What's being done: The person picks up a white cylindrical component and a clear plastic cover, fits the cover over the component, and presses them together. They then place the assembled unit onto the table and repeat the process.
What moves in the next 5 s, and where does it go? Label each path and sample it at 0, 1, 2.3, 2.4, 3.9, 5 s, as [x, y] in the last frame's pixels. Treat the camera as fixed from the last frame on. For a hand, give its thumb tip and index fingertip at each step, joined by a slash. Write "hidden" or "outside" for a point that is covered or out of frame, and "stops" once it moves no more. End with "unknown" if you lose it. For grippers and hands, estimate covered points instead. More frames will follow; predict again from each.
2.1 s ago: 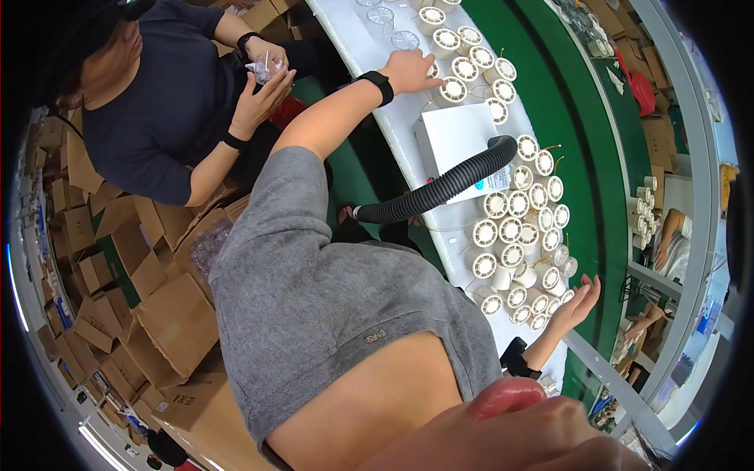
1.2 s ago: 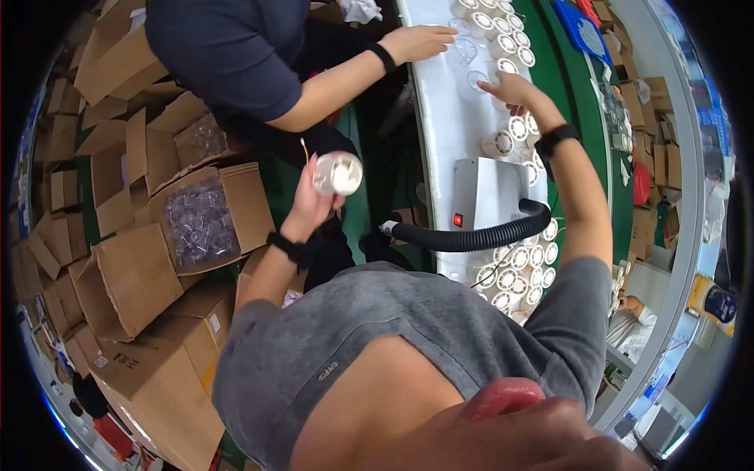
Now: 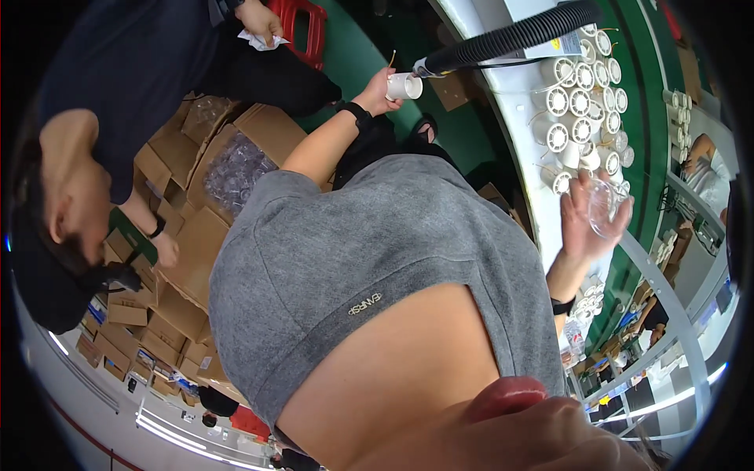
white cylindrical component: [404, 86] [351, 120] [491, 176] [494, 181] [551, 252] [651, 202]
clear plastic cover: [603, 207] [388, 81] [531, 201] [533, 208] [554, 253] [650, 200]
left hand: [393, 72]/[406, 81] [320, 108]/[351, 106] [471, 145]/[468, 121] [474, 147]/[473, 124] [515, 176]/[533, 143] [506, 126]/[508, 128]
right hand: [630, 208]/[603, 172] [396, 63]/[383, 74] [509, 176]/[524, 142] [512, 182]/[526, 144] [519, 202]/[540, 179] [656, 188]/[649, 177]

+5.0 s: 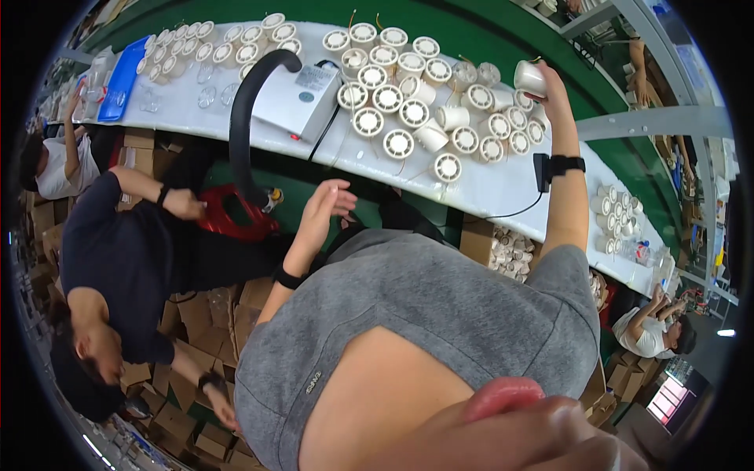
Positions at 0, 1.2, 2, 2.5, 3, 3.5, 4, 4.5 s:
white cylindrical component: [530, 79] [422, 14] stops
clear plastic cover: [528, 78] [422, 13] stops
white cylindrical component: [483, 98] [483, 98] [483, 98] [483, 98] [451, 55] [345, 187] [304, 229] [296, 210]
white component with clear cover: [463, 74] [461, 65] [399, 8] stops
left hand: [333, 190]/[346, 185] [369, 172]/[366, 172] [371, 182]/[364, 178] [388, 183]/[380, 172] [358, 195]/[353, 185] [314, 180]/[347, 183] [284, 224]/[305, 222] [279, 212]/[295, 208]
right hand: [535, 60]/[525, 60] [456, 75]/[462, 53] [443, 3]/outside [456, 74]/[453, 52] [452, 61]/[458, 52] [347, 158]/[328, 207] [361, 177]/[360, 196] [363, 96]/[354, 110]

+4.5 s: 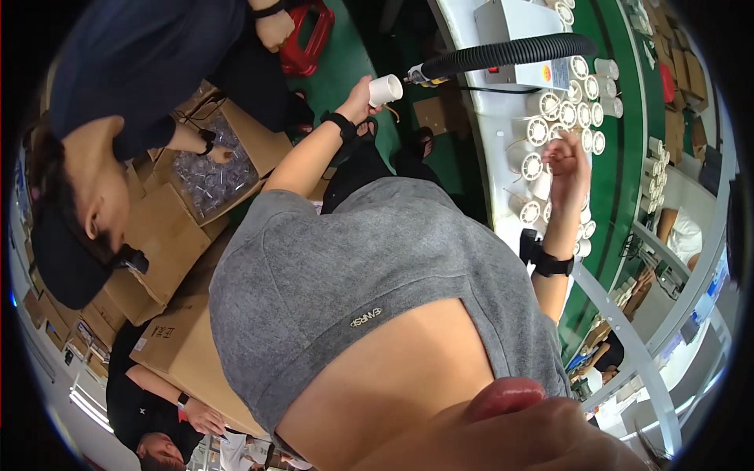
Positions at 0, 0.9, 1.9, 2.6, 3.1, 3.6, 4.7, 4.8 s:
white cylindrical component: [385, 91] [331, 121] [311, 116] [305, 129] [349, 111] [343, 112] [373, 126] [375, 126]
clear plastic cover: hidden hidden [419, 97] [392, 99] [418, 126] [383, 112] [388, 124] [390, 125]
left hand: [369, 75]/[384, 88] [312, 112]/[337, 105] [287, 94]/[322, 88] [280, 113]/[305, 103] [334, 82]/[346, 86] [346, 95]/[339, 89] [336, 105]/[364, 87] [330, 115]/[371, 83]
right hand: [580, 139]/[560, 131] outside [431, 84]/[410, 90] [402, 84]/[387, 91] [436, 104]/[414, 101] [390, 118]/[380, 87] [400, 144]/[389, 84] [400, 145]/[389, 84]

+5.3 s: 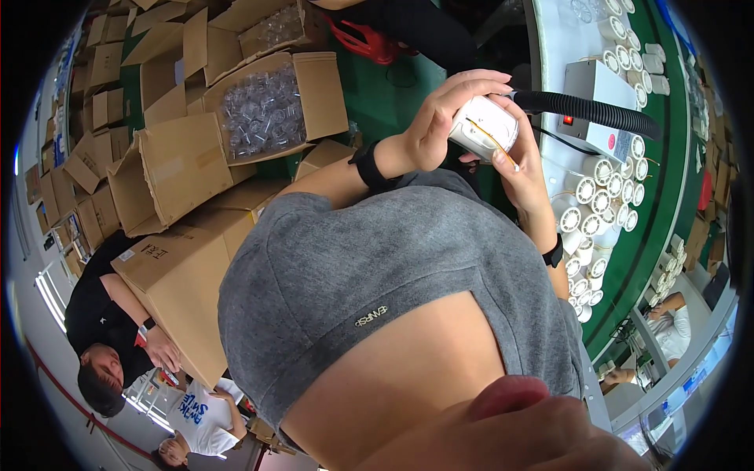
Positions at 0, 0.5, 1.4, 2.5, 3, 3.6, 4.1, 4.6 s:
white cylindrical component: [483, 126] [479, 118] [456, 125] [595, 217] [636, 132] [657, 127] hidden hidden
clear plastic cover: [488, 128] [481, 120] [456, 128] [593, 215] [636, 132] [658, 128] hidden hidden
white cylindrical component: hidden hidden hidden [606, 63] [606, 63] [606, 63] [598, 59] [701, 182]
left hand: [439, 118]/[501, 91] [467, 78]/[489, 93] [465, 97]/[466, 119] [440, 101]/[431, 103] [504, 41]/[500, 41] [577, 25]/outside [525, 19]/[521, 12] [590, 33]/[595, 42]
right hand: [494, 150]/[492, 97] [495, 119]/[475, 108] [467, 129]/[469, 127] [611, 224]/[602, 199] [633, 127]/[645, 121] [666, 142]/[670, 132] [595, 61]/[599, 48] [715, 167]/[687, 134]

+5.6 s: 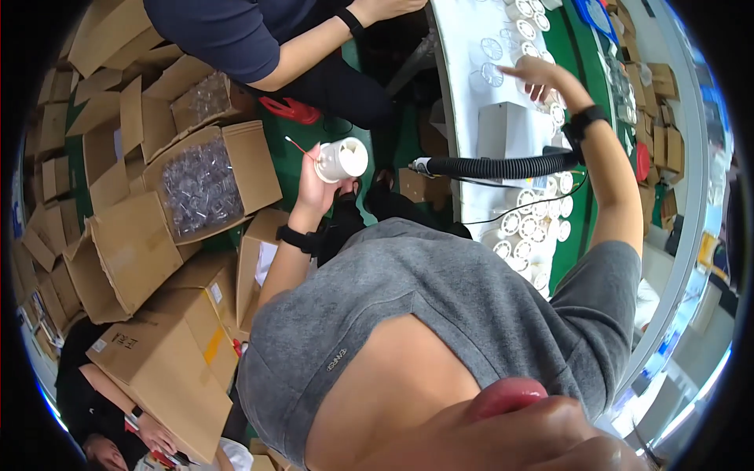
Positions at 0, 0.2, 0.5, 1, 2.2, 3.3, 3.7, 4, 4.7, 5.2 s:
white cylindrical component: [342, 160] [338, 183] [361, 166] [394, 172] [306, 176] [370, 190] [399, 246] [420, 288] [455, 341] [458, 334]
clear plastic cover: [491, 75] [485, 72] [521, 65] [565, 311] [392, 162] [400, 222] [421, 278] [448, 321] [463, 371] [465, 367]
left hand: [315, 145]/[349, 147] [314, 170]/[339, 167] [340, 149]/[359, 158] [386, 152]/[394, 167] [291, 158]/[311, 168] [374, 186]/[361, 170] [395, 234]/[402, 232] [415, 281]/[424, 271] [448, 346]/[465, 319] [443, 354]/[475, 308]
right hand: [505, 67]/[525, 75] [475, 78]/[501, 79] [539, 59]/[531, 51] [597, 325]/[571, 279] [406, 153]/[386, 154] [405, 214]/[412, 192] [430, 266]/[426, 234] [457, 304]/[447, 276] [460, 354]/[469, 323] [454, 344]/[470, 310]

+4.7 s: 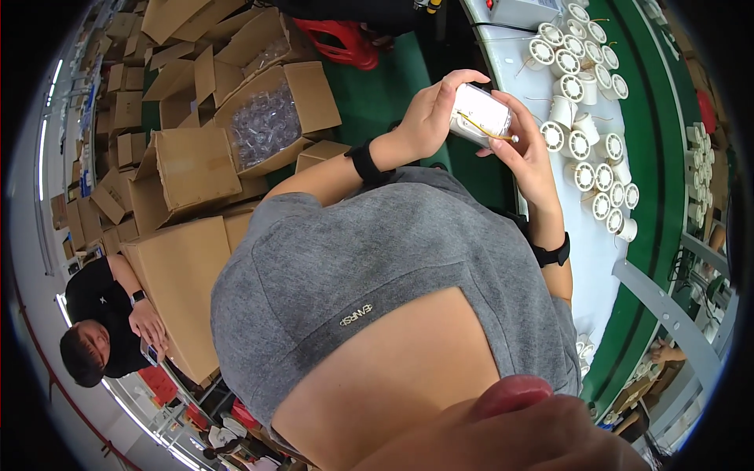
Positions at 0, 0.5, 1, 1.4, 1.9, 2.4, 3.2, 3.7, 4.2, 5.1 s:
white cylindrical component: [478, 115] [468, 82] outside outside [668, 45] [596, 24] hidden hidden hidden hidden
clear plastic cover: [485, 119] [473, 85] outside outside [665, 43] [596, 24] hidden hidden hidden hidden
small white square piece: hidden hidden hidden hidden hidden hidden hidden [469, 87] [469, 87] [486, 94]
left hand: [448, 80]/[483, 83] [423, 53]/[476, 44] outside [340, 101]/[335, 104] [373, 66]/[372, 75] [342, 85]/[337, 93] [372, 67]/[366, 72] [516, 125]/[540, 109] [417, 133]/[424, 158] [374, 128]/[375, 127]
right hand: [492, 139]/[493, 94] [472, 106]/[482, 65] outside outside unknown

